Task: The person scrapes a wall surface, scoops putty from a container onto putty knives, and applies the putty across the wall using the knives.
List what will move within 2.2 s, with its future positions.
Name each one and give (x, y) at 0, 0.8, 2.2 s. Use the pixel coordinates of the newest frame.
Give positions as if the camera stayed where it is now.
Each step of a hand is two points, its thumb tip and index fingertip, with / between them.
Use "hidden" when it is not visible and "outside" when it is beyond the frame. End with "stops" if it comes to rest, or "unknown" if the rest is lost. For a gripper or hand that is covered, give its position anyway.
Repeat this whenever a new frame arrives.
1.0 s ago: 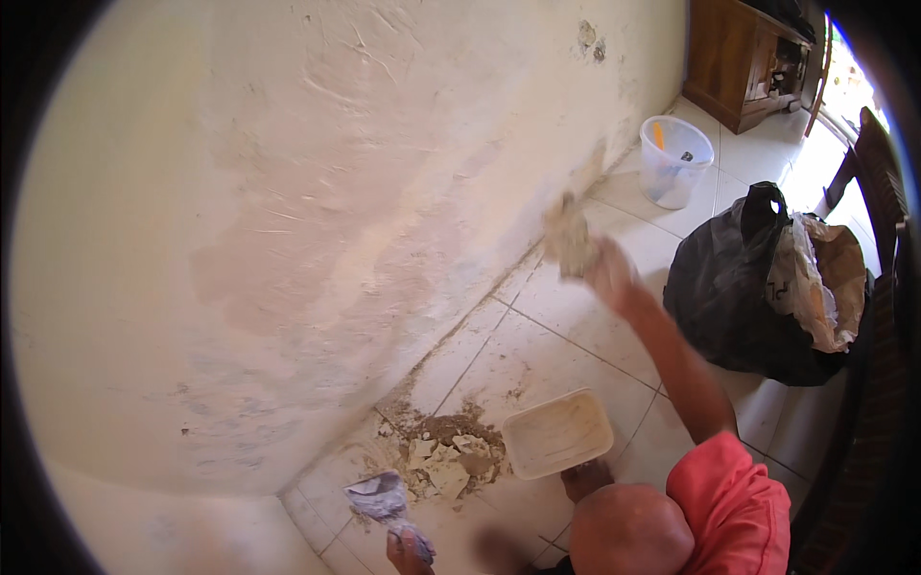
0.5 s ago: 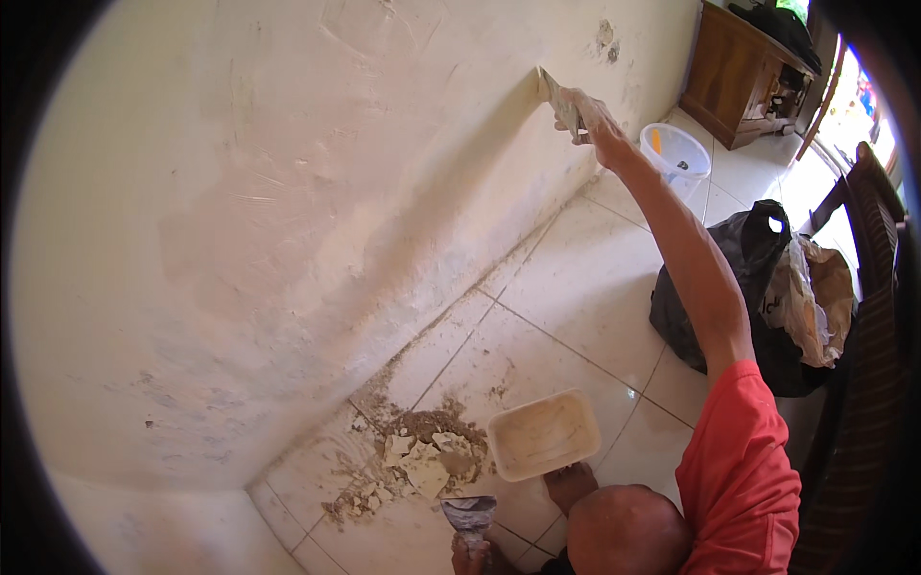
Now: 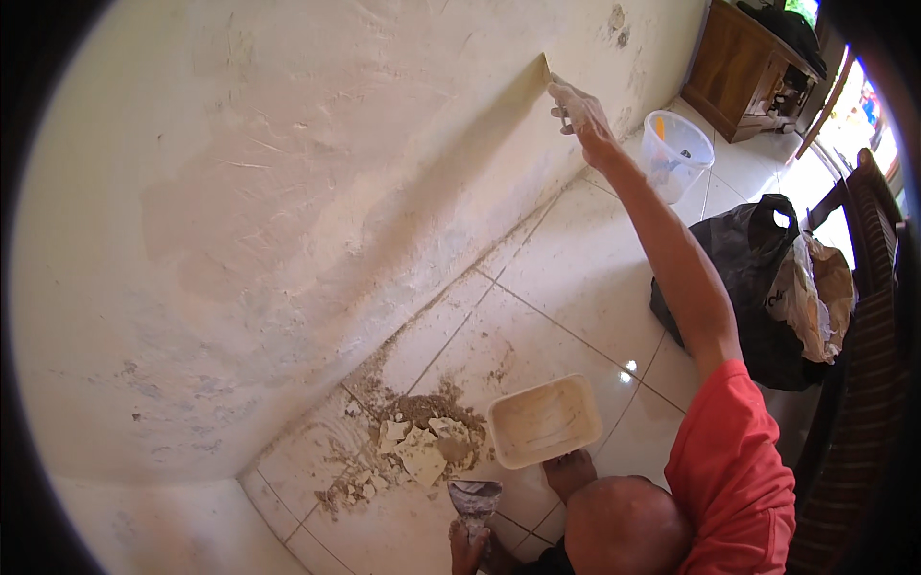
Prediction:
putty knife coated in beige putty: (555, 86) (510, 177) (486, 166)
right hand: (551, 84)/(546, 83) (488, 173)/(501, 158) (474, 173)/(495, 151)

